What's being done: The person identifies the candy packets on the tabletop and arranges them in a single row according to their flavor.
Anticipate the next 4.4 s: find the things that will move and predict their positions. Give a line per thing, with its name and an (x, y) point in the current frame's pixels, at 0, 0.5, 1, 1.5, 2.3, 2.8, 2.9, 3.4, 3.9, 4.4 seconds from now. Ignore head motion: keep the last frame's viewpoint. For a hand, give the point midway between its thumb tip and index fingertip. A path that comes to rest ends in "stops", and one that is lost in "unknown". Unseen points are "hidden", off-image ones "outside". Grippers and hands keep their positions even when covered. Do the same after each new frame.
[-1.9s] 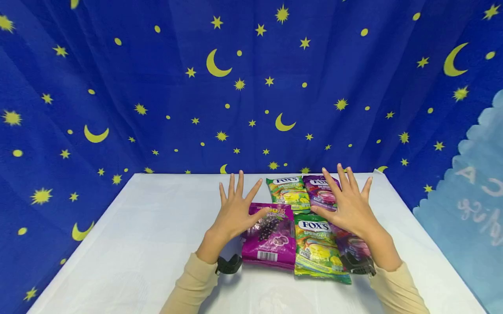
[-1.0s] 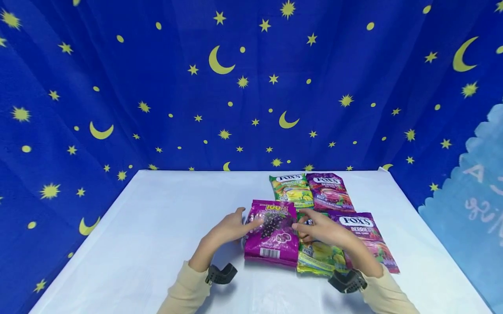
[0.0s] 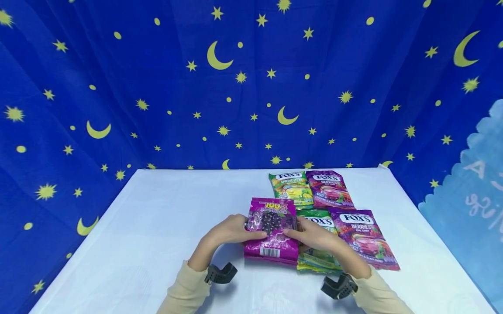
magenta grape candy packets: (271, 229) (271, 229) (271, 229) (266, 227) (241, 212) (222, 207) (219, 205) (208, 201) (202, 195) (203, 195)
left hand: (257, 236) (258, 235) (253, 229) (250, 229) (224, 215) (203, 210) (200, 209) (189, 201) (182, 194) (181, 194)
right hand: (284, 225) (284, 225) (286, 225) (285, 222) (262, 210) (243, 205) (240, 203) (227, 198) (221, 192) (220, 192)

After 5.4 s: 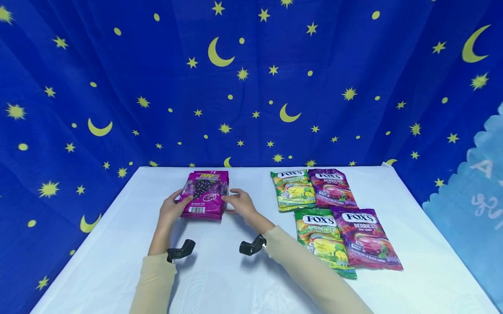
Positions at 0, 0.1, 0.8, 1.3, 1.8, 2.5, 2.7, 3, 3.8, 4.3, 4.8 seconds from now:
green Fox's candy packets: (293, 189) (293, 189) (293, 189) (293, 189) (293, 189) (291, 192) (289, 192) (285, 191) (277, 192) (271, 192) (270, 194)
left hand: (182, 194) (181, 192) (219, 176) (255, 184) (270, 191) (276, 193) (273, 193) (269, 192) (259, 191) (251, 190) (250, 191)
right hand: (224, 194) (226, 195) (267, 187) (296, 181) (304, 183) (307, 184) (305, 182) (299, 179) (294, 187) (289, 189) (288, 190)

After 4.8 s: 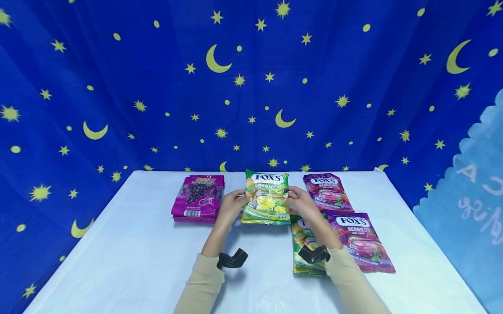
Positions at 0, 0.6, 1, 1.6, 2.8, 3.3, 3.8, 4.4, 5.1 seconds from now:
green Fox's candy packets: (266, 197) (264, 198) (263, 198) (260, 199) (247, 199) (247, 202) (247, 203) (245, 205) (240, 205)
left hand: (246, 195) (246, 195) (245, 196) (240, 197) (226, 195) (229, 193) (231, 193) (232, 192) (268, 205)
right hand: (283, 194) (281, 194) (279, 195) (275, 196) (263, 200) (259, 201) (260, 204) (257, 207) (281, 212)

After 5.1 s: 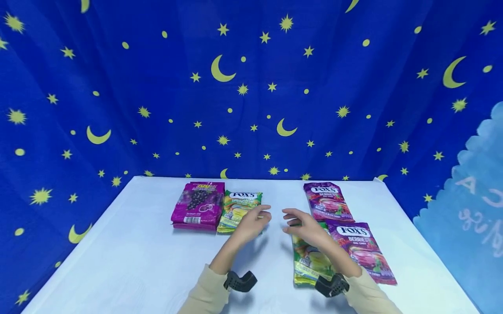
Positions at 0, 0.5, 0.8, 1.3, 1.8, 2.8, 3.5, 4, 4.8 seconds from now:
green Fox's candy packets: (316, 256) (316, 256) (316, 256) (320, 255) (314, 257) (298, 259) (287, 241) (281, 218) (278, 207)
purple Fox's berries candy packet: (362, 251) (362, 251) (362, 251) (373, 249) stops
left hand: (269, 212) (283, 242) (286, 247) (288, 249) (287, 253) (279, 255) (268, 236) (262, 214) (260, 207)
right hand: (282, 220) (308, 235) (322, 242) (333, 249) (331, 252) (313, 252) (302, 235) (295, 218) (291, 207)

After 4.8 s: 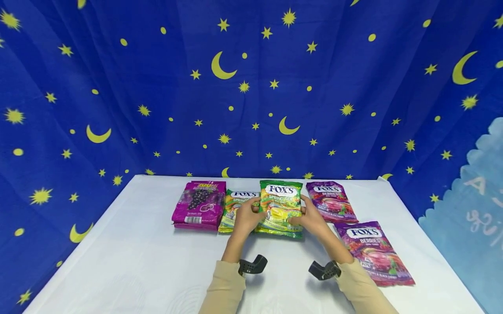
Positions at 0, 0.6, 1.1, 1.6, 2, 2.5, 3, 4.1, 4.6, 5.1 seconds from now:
left hand: (262, 207) (262, 210) (260, 211) (260, 212) (262, 210) (262, 210) (262, 210) (269, 205) (301, 203) (310, 203)
right hand: (293, 207) (293, 209) (293, 210) (292, 211) (292, 212) (291, 212) (291, 212) (302, 212) (329, 203) (344, 200)

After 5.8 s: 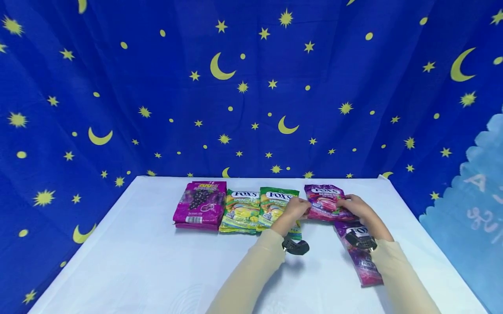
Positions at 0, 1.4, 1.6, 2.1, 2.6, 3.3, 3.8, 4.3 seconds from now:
purple Fox's berries candy packet: (325, 203) (307, 206) (300, 206) (295, 205) (295, 204) (298, 206) (309, 214) (318, 215)
left hand: (309, 206) (287, 205) (280, 203) (275, 202) (274, 201) (277, 204) (291, 213) (300, 214)

